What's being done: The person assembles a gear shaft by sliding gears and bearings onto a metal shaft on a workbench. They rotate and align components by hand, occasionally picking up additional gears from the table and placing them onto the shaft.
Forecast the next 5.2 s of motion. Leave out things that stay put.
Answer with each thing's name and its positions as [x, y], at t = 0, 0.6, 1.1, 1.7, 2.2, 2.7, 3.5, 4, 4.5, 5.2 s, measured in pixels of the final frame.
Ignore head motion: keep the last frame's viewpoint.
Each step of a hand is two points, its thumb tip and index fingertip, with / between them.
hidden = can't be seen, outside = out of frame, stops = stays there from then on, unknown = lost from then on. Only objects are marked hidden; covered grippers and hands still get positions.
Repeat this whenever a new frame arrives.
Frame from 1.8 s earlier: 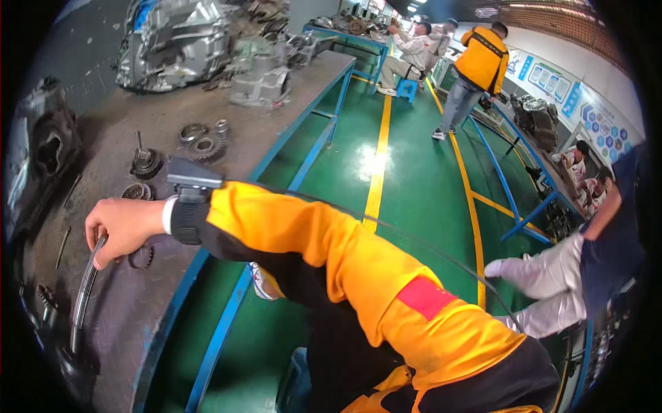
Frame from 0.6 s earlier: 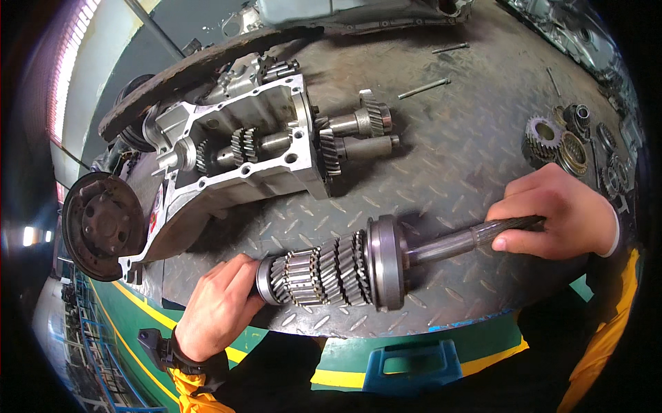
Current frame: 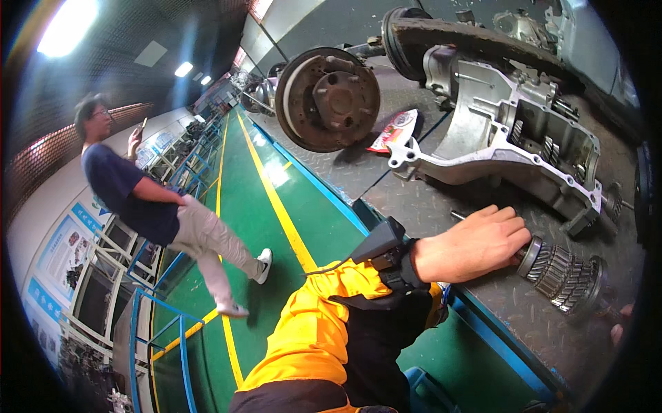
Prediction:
steel shaft with gear cluster: [569, 279] [563, 275] [561, 275] hidden hidden hidden hidden hidden hidden [630, 175]
left hand: [508, 261]/[515, 241] [498, 256]/[525, 222] [505, 257]/[534, 226] [597, 285]/[614, 235] [606, 296]/[621, 239] unknown

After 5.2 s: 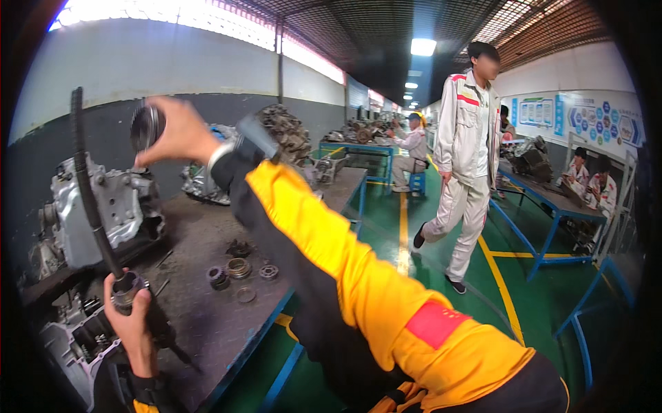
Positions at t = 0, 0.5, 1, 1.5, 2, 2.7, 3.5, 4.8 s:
steel shaft with gear cluster: [132, 295] [136, 303] [140, 313] [139, 301] stops
steel synchronizer sleeve and hub: [148, 129] [205, 257] [201, 278] [197, 301] stops
right hand: [139, 165]/[147, 105] [206, 279]/[198, 248] [207, 309]/[185, 288] [219, 317]/[195, 296] [216, 304]/[213, 298] [216, 312]/[215, 287] [212, 308]/[195, 299] [215, 308]/[193, 304]

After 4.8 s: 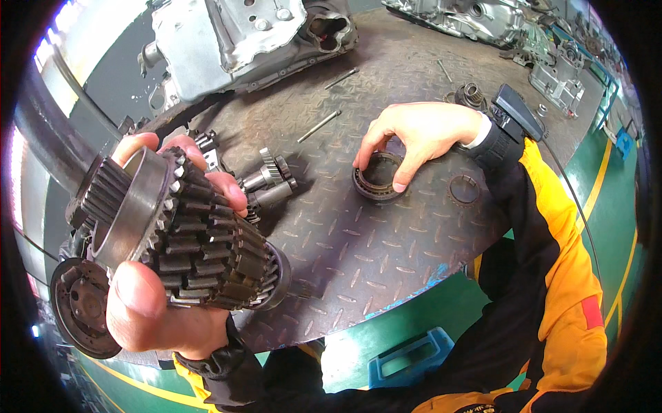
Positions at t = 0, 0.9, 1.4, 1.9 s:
left hand: [103, 276]/[150, 134] [98, 269]/[154, 129] [100, 278]/[152, 125] [101, 262]/[152, 125]
right hand: [400, 190]/[364, 167] [385, 188]/[380, 151] [379, 188]/[383, 155] [383, 189]/[377, 155]

